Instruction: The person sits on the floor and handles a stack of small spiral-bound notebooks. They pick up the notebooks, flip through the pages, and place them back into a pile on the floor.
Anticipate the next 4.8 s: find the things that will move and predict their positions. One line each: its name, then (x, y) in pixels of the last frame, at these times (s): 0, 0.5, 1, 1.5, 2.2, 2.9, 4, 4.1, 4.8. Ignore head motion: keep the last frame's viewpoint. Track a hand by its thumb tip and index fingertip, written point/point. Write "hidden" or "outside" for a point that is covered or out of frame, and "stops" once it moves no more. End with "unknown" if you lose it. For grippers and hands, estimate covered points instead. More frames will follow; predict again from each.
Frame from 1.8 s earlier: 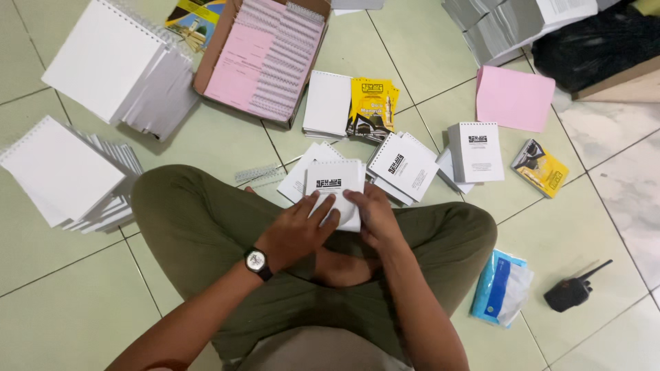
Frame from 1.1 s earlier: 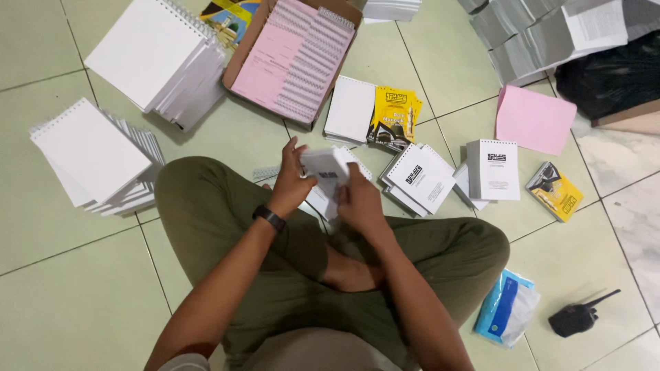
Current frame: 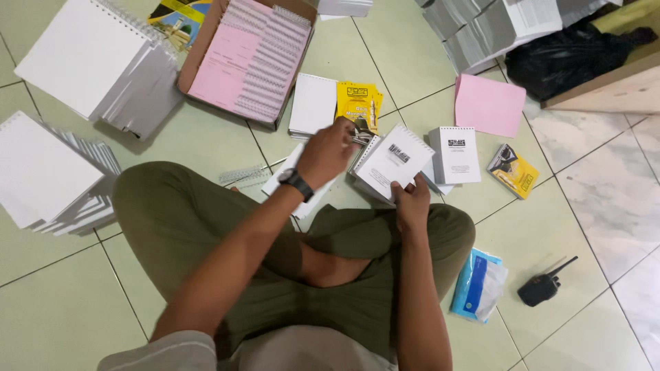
small white notebook with black logo: (299, 185) (299, 185) (300, 176) (291, 178) (292, 192) (281, 188) (278, 157) (278, 158) (287, 161)
left hand: (358, 145)/(354, 128) (295, 168)/(286, 148) (302, 173)/(291, 155) (304, 175)/(293, 170) (302, 182)/(297, 163) (300, 187)/(285, 137) (308, 153)/(298, 138) (306, 151)/(299, 140) (303, 154)/(297, 151)
right hand: (394, 181)/(413, 172) (394, 183)/(420, 173) (316, 202)/(338, 194) (304, 191)/(321, 187) (301, 191)/(317, 177) (299, 187)/(333, 159) (306, 186)/(338, 161) (310, 188)/(336, 164) (316, 186)/(331, 166)

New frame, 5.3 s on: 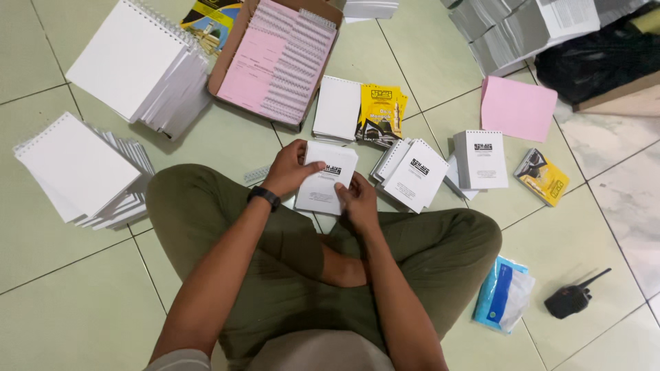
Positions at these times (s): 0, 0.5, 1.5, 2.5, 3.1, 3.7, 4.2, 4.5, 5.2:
small white notebook with black logo: (326, 178) (330, 177) (335, 173) (335, 173) (336, 172) (336, 173) (336, 172) (337, 172) (300, 125)
left hand: (324, 165)/(315, 150) (330, 208)/(333, 168) (339, 182)/(331, 171) (342, 177)/(331, 172) (341, 174)/(330, 171) (343, 173)/(330, 172) (341, 173)/(333, 172) (342, 178)/(334, 171) (288, 142)/(283, 113)
right hand: (336, 183)/(344, 168) (338, 186)/(339, 190) (373, 183)/(350, 188) (370, 182)/(350, 185) (372, 182)/(350, 186) (371, 183)/(351, 187) (371, 182)/(352, 186) (357, 185)/(348, 187) (409, 193)/(411, 192)

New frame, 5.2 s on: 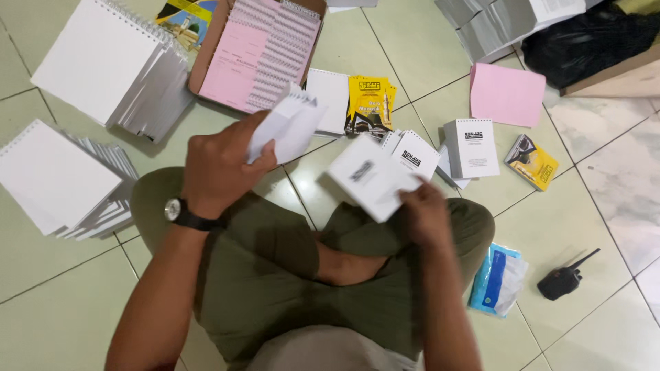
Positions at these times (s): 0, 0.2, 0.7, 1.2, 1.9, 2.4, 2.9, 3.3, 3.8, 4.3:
small white notebook with black logo: (287, 126) (284, 147) (297, 141) (326, 172) stops
small white notebook with black logo: (373, 178) (409, 165) stops
left hand: (275, 144)/(268, 114) (276, 157)/(267, 135) (284, 159)/(284, 138) (330, 200)/(341, 181) (330, 181)/(321, 179) (327, 175)/(318, 172) stops
right hand: (401, 189)/(403, 188) (429, 176)/(431, 160) (442, 171)/(460, 150) (371, 162)/(328, 162) (362, 177)/(335, 178) (360, 181)/(338, 184) (359, 187)/(338, 190) (360, 186)/(339, 189) (359, 181)/(337, 186) (351, 188)/(341, 188)

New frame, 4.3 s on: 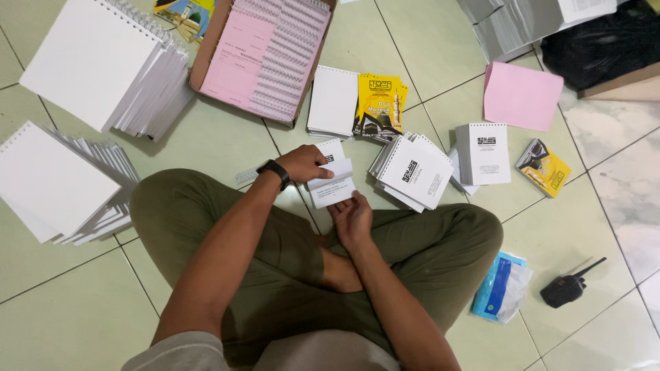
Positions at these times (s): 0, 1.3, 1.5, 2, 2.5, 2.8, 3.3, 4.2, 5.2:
left hand: (330, 176)/(323, 175) (329, 175)/(323, 174) (332, 177)/(326, 174) (330, 177)/(324, 175) (329, 177)/(324, 175) (334, 190)/(330, 180) (333, 187)/(322, 186) (336, 194)/(326, 193) (323, 186)/(319, 176)
right hand: (356, 189)/(346, 188) (344, 197)/(346, 183) (341, 194)/(357, 184) (339, 204)/(352, 184) (344, 203)/(347, 184) (345, 201)/(357, 183) (348, 203)/(355, 186) (352, 192)/(360, 180) (336, 193)/(344, 180)

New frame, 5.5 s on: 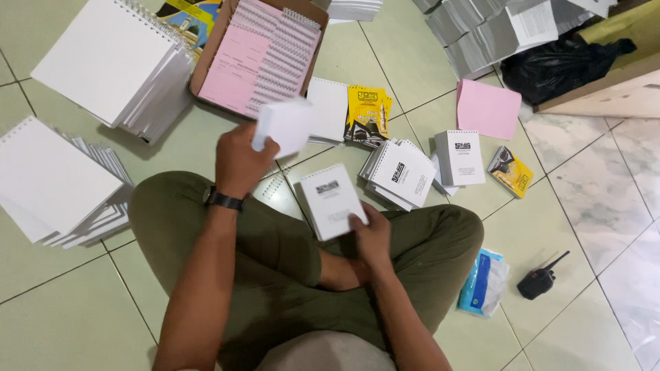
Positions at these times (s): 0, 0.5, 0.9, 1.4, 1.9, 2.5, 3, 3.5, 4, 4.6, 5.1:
small white notebook with black logo: (283, 126) (295, 119) (337, 121) (412, 194) (343, 187) (334, 177) (412, 175) (406, 178) stops
small white notebook with black logo: (332, 202) (412, 171) (420, 172) (432, 171) (432, 171) (432, 171) hidden hidden hidden hidden hidden
thick stack of small white notebook pages: (463, 158) (463, 158) (463, 158) (463, 158) (463, 158) (463, 158) (463, 158) (460, 158) (462, 154) (385, 178) (301, 183)
left hand: (270, 143)/(263, 149) (278, 136)/(276, 142) (319, 149)/(320, 142) (408, 239)/(415, 214) (318, 183)/(316, 161) (313, 169)/(313, 152) (395, 167)/(391, 145) (457, 162)/(466, 138) (410, 158)/(419, 137) (267, 180)/(262, 153) (326, 210)/(310, 177)
right hand: (350, 216)/(356, 201) (417, 185)/(429, 183) (420, 193)/(435, 185) (418, 221)/(415, 222) (361, 203)/(365, 194) (349, 197)/(354, 189) (426, 189)/(444, 178) (479, 163)/(481, 178) (477, 161)/(474, 166) (416, 206)/(417, 202) (321, 187)/(322, 188)

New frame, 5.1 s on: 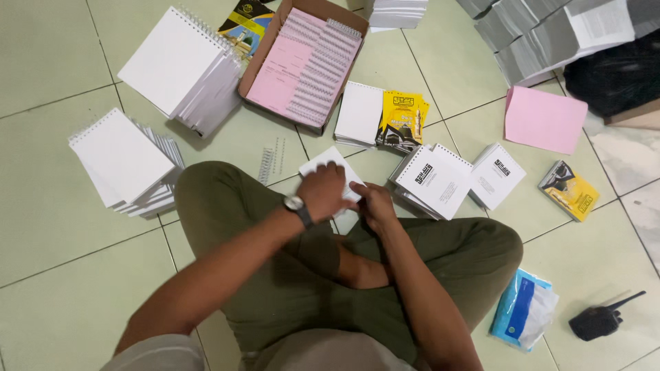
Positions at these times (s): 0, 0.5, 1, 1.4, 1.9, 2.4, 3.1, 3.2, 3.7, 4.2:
thick stack of small white notebook pages: (330, 177) (333, 175) (342, 174) stops
left hand: (351, 204)/(338, 171) (345, 196)/(341, 183) (347, 177)/(338, 161) stops
right hand: (349, 183)/(352, 185) (376, 172)/(353, 182) stops

